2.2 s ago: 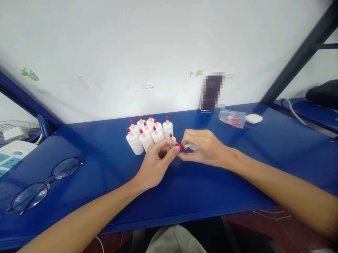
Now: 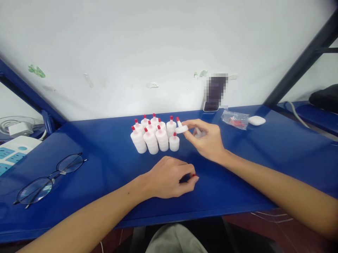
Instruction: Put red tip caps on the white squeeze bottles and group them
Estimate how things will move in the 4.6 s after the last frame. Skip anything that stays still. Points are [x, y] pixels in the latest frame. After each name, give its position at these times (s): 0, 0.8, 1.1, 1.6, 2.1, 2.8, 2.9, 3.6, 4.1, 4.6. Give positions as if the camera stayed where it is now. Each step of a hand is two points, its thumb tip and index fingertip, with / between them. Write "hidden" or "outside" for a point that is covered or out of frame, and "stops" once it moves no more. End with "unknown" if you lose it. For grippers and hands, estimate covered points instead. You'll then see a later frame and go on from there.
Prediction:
white nozzle lid: [181, 129] [175, 136] [175, 136] [175, 136] [175, 136] [175, 136] [175, 136] [175, 136] hidden hidden
red tip cap: [177, 119] [176, 131] [176, 131] [176, 131] [176, 131] [176, 131] [176, 131] [176, 131] hidden hidden
white nozzle lid: [199, 134] [196, 140] [196, 149] [195, 150] [198, 152] [196, 159] [197, 160] [189, 135] [178, 127] [180, 133]
red tip cap: [194, 175] [188, 158] [186, 151] [185, 150] [190, 156] [191, 160] [191, 160] [183, 130] [176, 122] [181, 126]
left hand: [196, 179]/[191, 182] [188, 161]/[186, 162] [186, 156]/[188, 153] [184, 154]/[186, 154] [187, 159]/[190, 162] [186, 162]/[192, 168] [185, 162]/[193, 167] [178, 148]/[181, 143] [195, 180]/[183, 183] [194, 183]/[183, 185]
right hand: [185, 131]/[181, 125] [188, 137]/[177, 128] [193, 156]/[183, 141] [193, 156]/[186, 147] [195, 159]/[192, 153] [196, 164]/[194, 163] [195, 165]/[192, 162] [182, 142]/[185, 134] [177, 134]/[177, 125] [181, 139]/[180, 131]

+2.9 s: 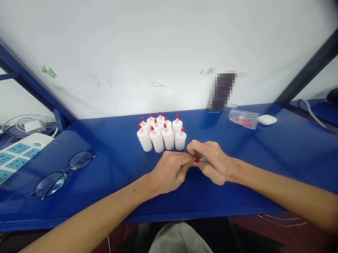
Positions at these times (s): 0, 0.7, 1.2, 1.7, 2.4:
white nozzle lid: [203, 159] [196, 134] [184, 126] [186, 131] [191, 143]
red tip cap: [198, 160] [189, 128] [182, 120] [187, 125] [191, 136]
white bottle-shaped stack with red tip: [180, 143] [180, 143] [180, 143] [185, 142] [191, 152]
left hand: [191, 161]/[199, 166] [185, 147]/[188, 141] [201, 179]/[189, 182] [200, 182]/[188, 184] [196, 156]/[193, 139]
right hand: [201, 164]/[199, 162] [189, 140]/[192, 132] [183, 132]/[184, 124] [187, 138]/[186, 130] [187, 151]/[190, 142]

